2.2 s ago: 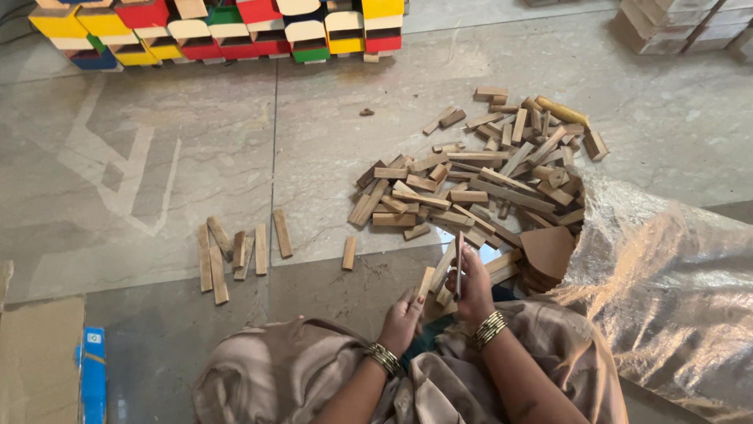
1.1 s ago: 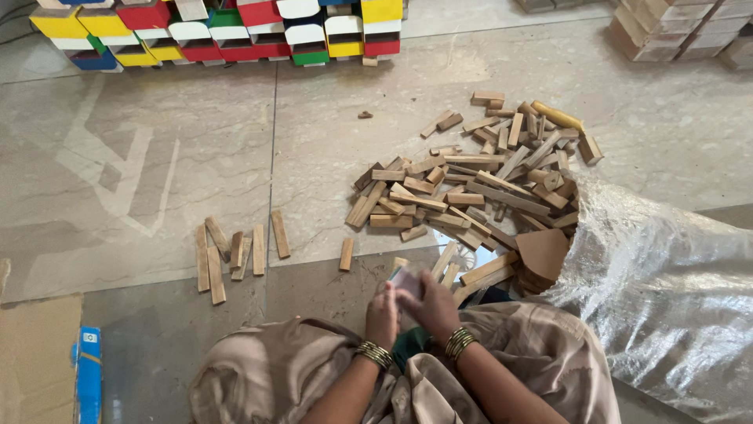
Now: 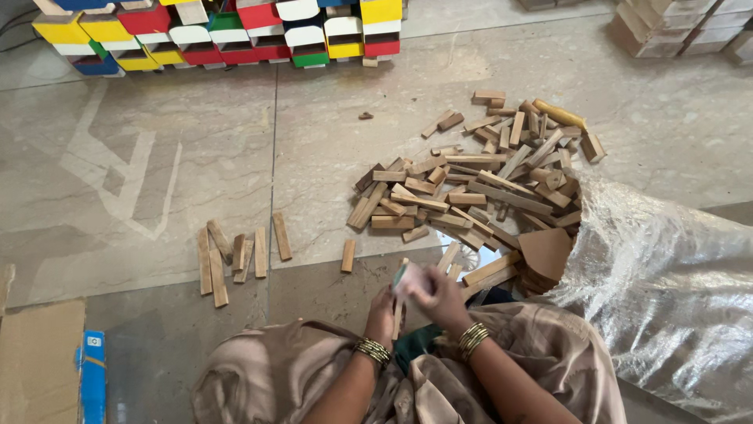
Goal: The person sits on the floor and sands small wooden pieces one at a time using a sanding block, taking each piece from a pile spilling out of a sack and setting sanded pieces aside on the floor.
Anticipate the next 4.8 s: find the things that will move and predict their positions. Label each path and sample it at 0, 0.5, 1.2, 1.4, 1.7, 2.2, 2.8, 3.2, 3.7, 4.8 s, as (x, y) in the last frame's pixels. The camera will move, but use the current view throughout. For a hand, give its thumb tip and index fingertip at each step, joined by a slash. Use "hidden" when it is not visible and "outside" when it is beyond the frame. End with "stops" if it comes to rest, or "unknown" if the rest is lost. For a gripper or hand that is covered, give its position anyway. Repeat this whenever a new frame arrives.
flat purple-brown sanding block: (413, 281) (406, 285) (458, 265) (441, 266) (422, 281) (418, 286) (423, 296) (426, 294) (437, 279) (412, 277)
light wooden stick: (400, 294) (399, 294) (427, 300) (419, 291) (416, 299) (422, 306) (430, 315) (432, 318) (403, 288) (408, 298)
left hand: (389, 280)/(405, 289) (392, 285)/(407, 287) (425, 311)/(420, 291) (418, 304)/(411, 288) (423, 307)/(408, 300) (424, 316)/(410, 305) (429, 326)/(415, 318) (429, 329)/(417, 318) (409, 295)/(401, 282) (414, 297)/(402, 295)
right hand: (406, 290)/(414, 281) (401, 290)/(415, 290) (468, 247)/(443, 244) (433, 269)/(436, 247) (416, 283)/(413, 260) (428, 278)/(409, 279) (427, 285)/(413, 293) (429, 277)/(413, 289) (445, 265)/(426, 248) (413, 285)/(405, 264)

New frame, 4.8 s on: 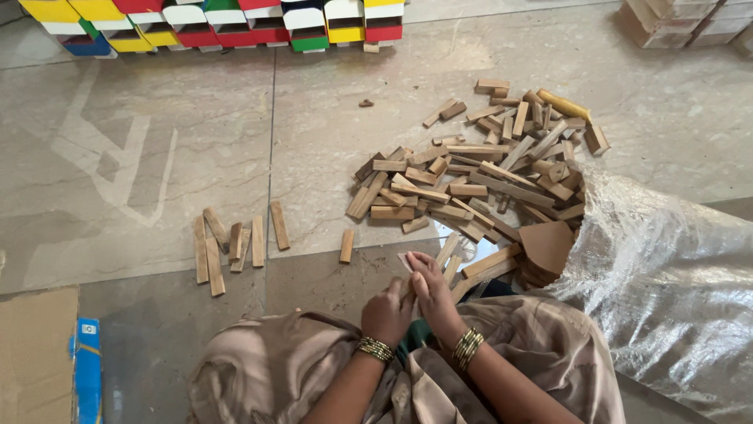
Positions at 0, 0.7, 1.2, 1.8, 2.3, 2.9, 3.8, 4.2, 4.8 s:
flat purple-brown sanding block: (411, 269) (397, 269) (404, 271) (441, 270) (437, 265) (433, 264) (423, 272) (428, 276) (441, 275)
light wooden stick: (406, 289) hidden hidden (387, 264) (386, 263) (390, 269) (416, 288) (416, 283) (424, 288)
left hand: (412, 288)/(400, 285) (403, 279)/(394, 278) (409, 286)/(401, 283) (384, 259)/(394, 262) (388, 264)/(394, 268) (387, 270)/(393, 266) (414, 296)/(412, 289) (412, 293)/(409, 283) (417, 298)/(418, 286)
right hand: (411, 276)/(403, 255) (401, 279)/(397, 254) (408, 281)/(406, 254) (454, 258)/(426, 249) (452, 261)/(428, 240) (430, 258)/(427, 235) (430, 257)/(422, 254) (435, 254)/(416, 256) (441, 254)/(431, 261)

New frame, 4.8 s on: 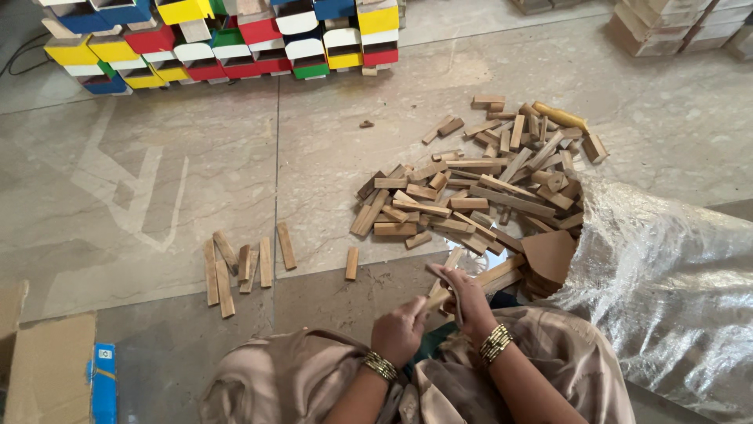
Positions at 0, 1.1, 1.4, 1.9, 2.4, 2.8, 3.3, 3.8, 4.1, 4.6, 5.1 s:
flat purple-brown sanding block: (448, 289) (443, 279) (441, 278) (453, 273) (422, 287) (421, 296) (437, 280) (443, 281) (419, 299) (461, 278) (435, 274)
light wooden stick: (432, 303) (431, 312) (424, 307) (402, 290) (408, 305) (411, 297) (416, 309) (422, 303) (413, 298) (415, 299) (421, 305)
left hand: (425, 313)/(425, 301) (427, 324)/(419, 310) (421, 318)/(412, 307) (412, 300)/(395, 293) (394, 288)/(408, 317) (394, 292)/(404, 312) (401, 298)/(412, 316) (408, 300)/(413, 319) (399, 297)/(409, 309) (422, 311)/(408, 300) (425, 313)/(415, 313)
right hand: (447, 267)/(438, 275) (432, 280)/(437, 274) (433, 278)/(441, 264) (465, 257)/(459, 245) (408, 299)/(430, 283) (407, 303)/(431, 297) (425, 278)/(443, 280) (440, 265)/(444, 278) (409, 300)/(428, 299) (464, 261)/(454, 268) (421, 283)/(447, 268)

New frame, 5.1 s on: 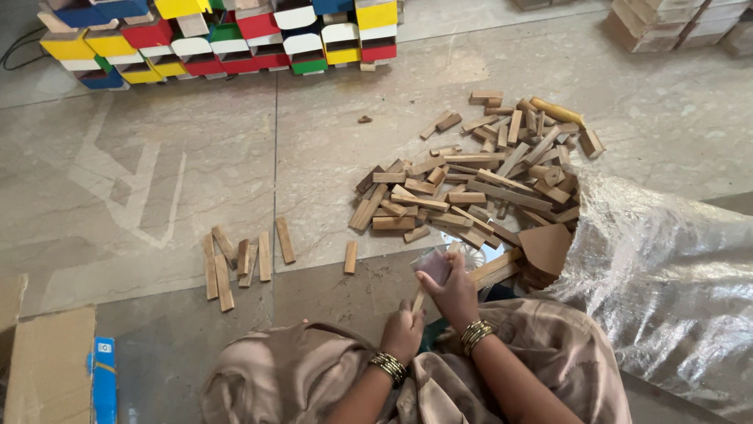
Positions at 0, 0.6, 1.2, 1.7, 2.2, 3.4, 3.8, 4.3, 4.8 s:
flat purple-brown sanding block: (433, 269) (442, 264) (443, 263) (425, 279) (426, 277) (448, 273) (439, 269) (432, 282) (414, 295)
light wooden stick: (419, 299) (427, 295) (427, 293) (412, 300) (412, 302) (407, 287) (417, 298) (421, 297) hidden
left hand: (423, 307)/(413, 307) (422, 306)/(419, 309) (418, 303)/(416, 301) (403, 291)/(410, 298) (400, 291)/(410, 300) (409, 299)/(401, 290) (417, 313)/(409, 299) (420, 306)/(412, 296) (414, 309)/(410, 302)
right hand: (419, 277)/(445, 262) (429, 268)/(446, 271) (429, 260)/(438, 270) (422, 282)/(427, 277) (414, 282)/(435, 279) (442, 254)/(442, 269) (433, 266)/(445, 272) (426, 275)/(436, 278) (411, 289)/(419, 290)

